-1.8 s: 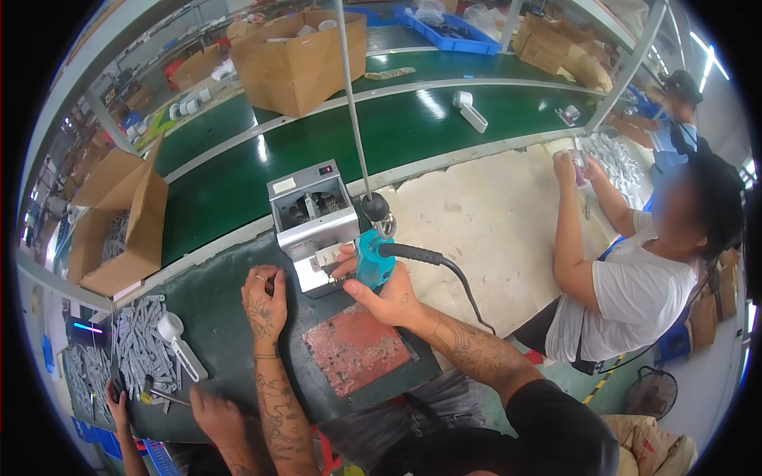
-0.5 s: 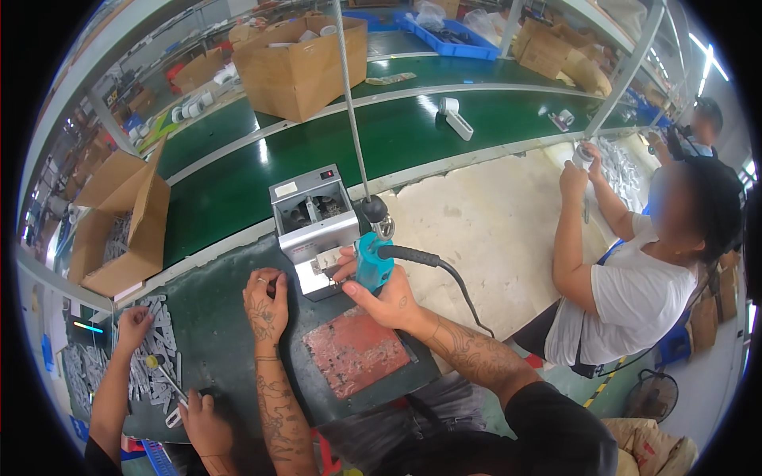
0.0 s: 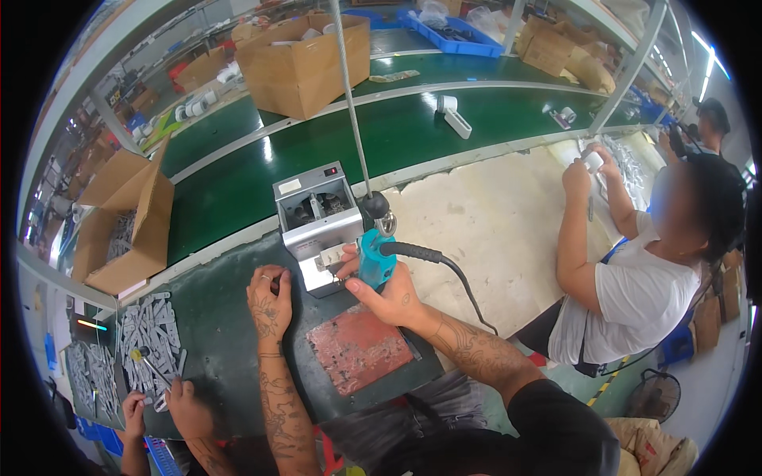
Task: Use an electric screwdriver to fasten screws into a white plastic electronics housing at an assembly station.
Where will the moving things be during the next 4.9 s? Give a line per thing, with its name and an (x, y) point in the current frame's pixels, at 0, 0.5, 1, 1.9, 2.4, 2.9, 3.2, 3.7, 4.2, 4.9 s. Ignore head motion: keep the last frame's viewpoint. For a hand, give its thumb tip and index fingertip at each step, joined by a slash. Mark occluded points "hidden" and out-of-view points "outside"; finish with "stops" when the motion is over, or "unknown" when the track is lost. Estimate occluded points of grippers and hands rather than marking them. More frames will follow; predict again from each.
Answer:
right hand: (347, 284)/(348, 261) (346, 284)/(348, 258) (346, 285)/(348, 258) (343, 287)/(343, 278) (344, 286)/(345, 262) (344, 287)/(344, 258) (344, 287)/(344, 259) (344, 286)/(345, 269) stops

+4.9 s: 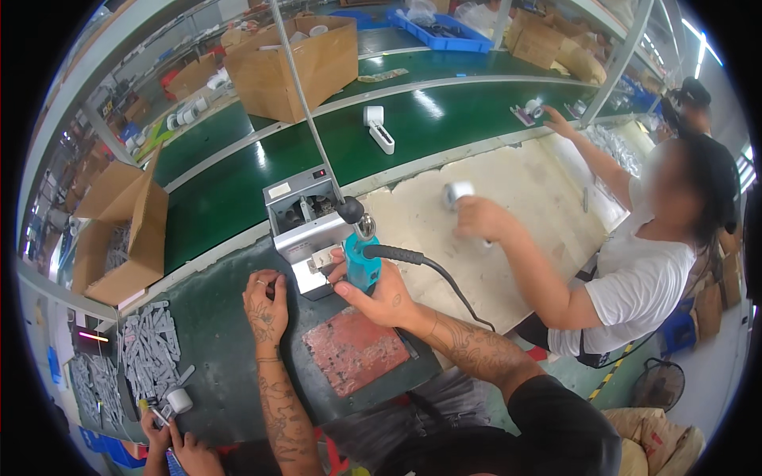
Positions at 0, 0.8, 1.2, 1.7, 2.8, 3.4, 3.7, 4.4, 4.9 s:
teal electric screwdriver: (362, 261) (502, 281) (522, 299) (471, 298) (334, 224) (382, 250) (379, 253) (378, 249) (344, 224)
white plastic housing with round head: (460, 199) (459, 221) (454, 218) (389, 327) (368, 323) (369, 321) (367, 322) (365, 322) (363, 328)
left hand: (280, 279)/(279, 278) (451, 221)/(431, 211) (455, 239)/(435, 230) (386, 340)/(375, 324) (384, 327)/(368, 303) (384, 327)/(366, 303) (385, 328)/(363, 309) (381, 325)/(363, 304) (371, 322)/(367, 301)
right hand: (337, 289)/(339, 269) (481, 305)/(467, 264) (496, 321)/(493, 282) (471, 316)/(413, 272) (313, 234)/(314, 227) (357, 270)/(348, 253) (357, 274)/(352, 261) (358, 264)/(353, 260) (317, 241)/(318, 231)

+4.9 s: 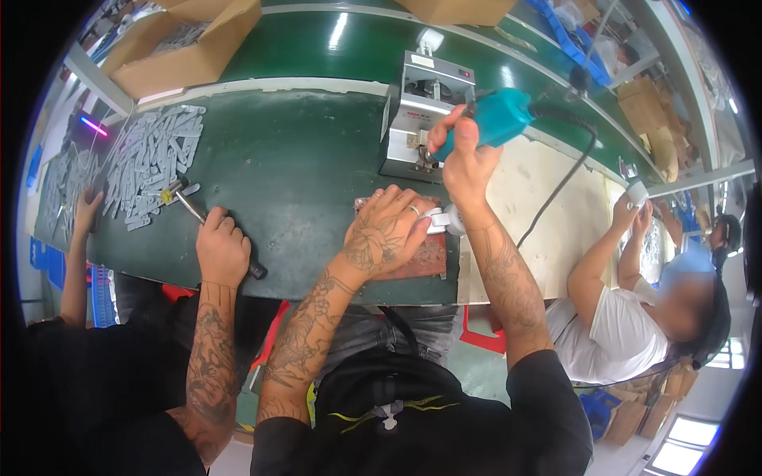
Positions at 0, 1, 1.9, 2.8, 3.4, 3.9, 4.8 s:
teal electric screwdriver: (486, 124) (509, 192) (566, 175) (517, 188) (513, 180) (549, 180) (504, 122)
white plastic housing with round head: (439, 220) (439, 219) (280, 163) (153, 229) stops
white plastic housing with round head: (427, 42) (427, 42) (427, 42) (361, 26) (424, 205) (443, 227) (435, 224)
left hand: (426, 224)/(430, 204) (423, 228)/(427, 202) (276, 193)/(269, 178) (360, 42)/(344, 45) (407, 222)/(399, 198) (428, 227)/(432, 213) (435, 240)/(431, 210)
right hand: (464, 120)/(446, 116) (496, 195)/(464, 183) (585, 179)/(547, 142) (507, 189)/(497, 160) (510, 174)/(501, 152) (565, 182)/(523, 153) (499, 118)/(464, 101)

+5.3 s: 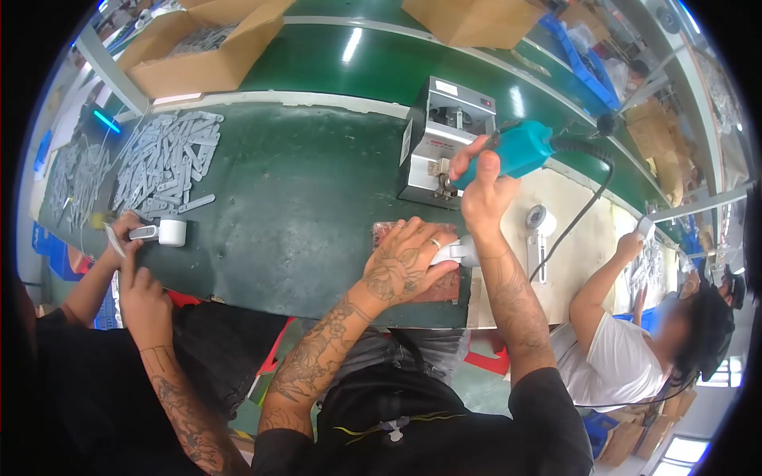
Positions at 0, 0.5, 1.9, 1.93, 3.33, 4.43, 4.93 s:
teal electric screwdriver: (508, 154) (537, 207) (503, 155) (502, 155) (577, 220) (536, 205) (529, 204)
white plastic housing with round head: (456, 252) (460, 248) (456, 251) (454, 250) (475, 262) (375, 210) (260, 183)
left hand: (454, 265)/(451, 236) (450, 265)/(447, 237) (443, 258)/(445, 235) (441, 258)/(442, 234) (440, 281)/(442, 262) (357, 238)/(337, 222) (263, 206)/(245, 198)
right hand: (490, 151)/(470, 143) (530, 214)/(492, 183) (486, 151)/(467, 147) (483, 149)/(464, 146) (590, 217)/(551, 188) (532, 203)/(520, 181) (524, 205)/(515, 181)

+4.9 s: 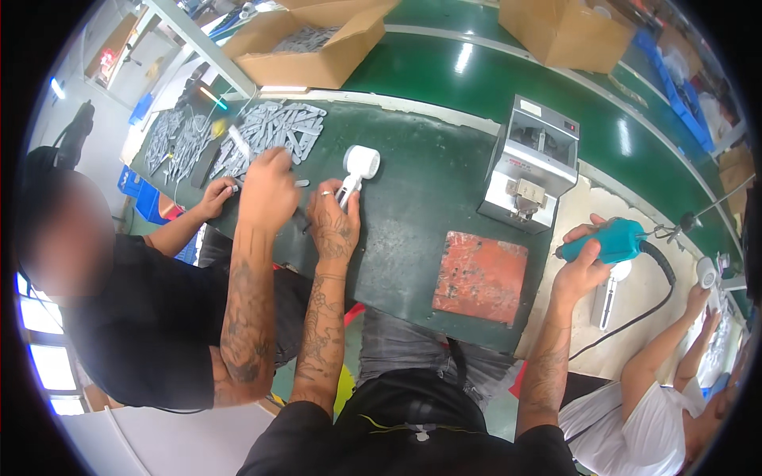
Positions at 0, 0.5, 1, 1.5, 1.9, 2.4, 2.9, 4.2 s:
teal electric screwdriver: (605, 243) (608, 227) (622, 357) (602, 334) (607, 317) (590, 178) (595, 203) (596, 215)
white plastic housing with round head: (356, 173) (273, 203) stops
white plastic housing with round head: (612, 286) (612, 286) (614, 276) (580, 268) (527, 279) (525, 273) stops
left hand: (357, 194)/(342, 184) (504, 279)/(506, 258) (617, 300)/(606, 281) (562, 277)/(554, 253) (508, 281)/(511, 263) (515, 266)/(519, 255) (513, 261)/(519, 250) (508, 263)/(513, 254)
right hand: (597, 242)/(597, 216) (584, 222)/(593, 206) (616, 357)/(621, 325) (594, 338)/(595, 301) (605, 327)/(579, 278) (571, 164)/(557, 159) (576, 189)/(557, 186) (572, 203)/(556, 198)

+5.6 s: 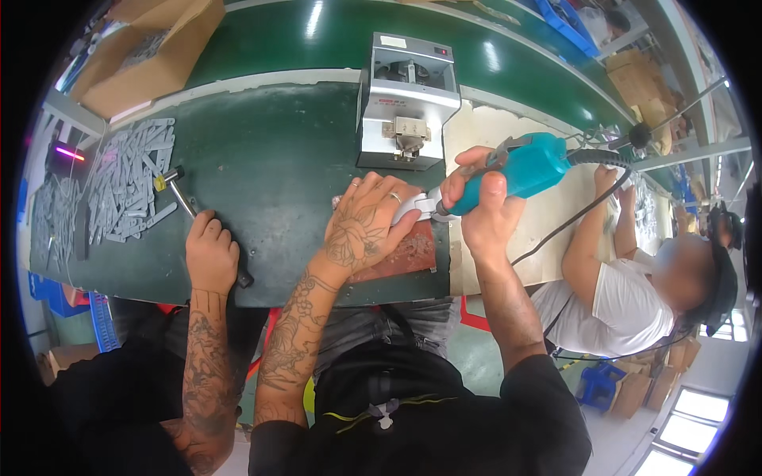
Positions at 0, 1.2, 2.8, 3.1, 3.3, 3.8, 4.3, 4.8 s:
teal electric screwdriver: (512, 174) (522, 133) (500, 146) (509, 152) (510, 154) (507, 142) (503, 140) (508, 145)
white plastic housing with round head: (424, 206) (255, 167) (129, 254) stops
left hand: (416, 217)/(414, 194) (271, 198)/(251, 175) (335, 123)/(325, 109) (339, 122)/(330, 107) (340, 125)/(331, 111) (348, 125)/(343, 123) (348, 133)/(345, 134) (353, 132)/(350, 135)
right hand: (499, 177)/(459, 156) (511, 122)/(507, 113) (476, 133)/(487, 108) (484, 140)/(492, 115) (484, 143)/(494, 117) (483, 130)/(490, 107) (479, 129)/(484, 108) (486, 131)/(489, 111)

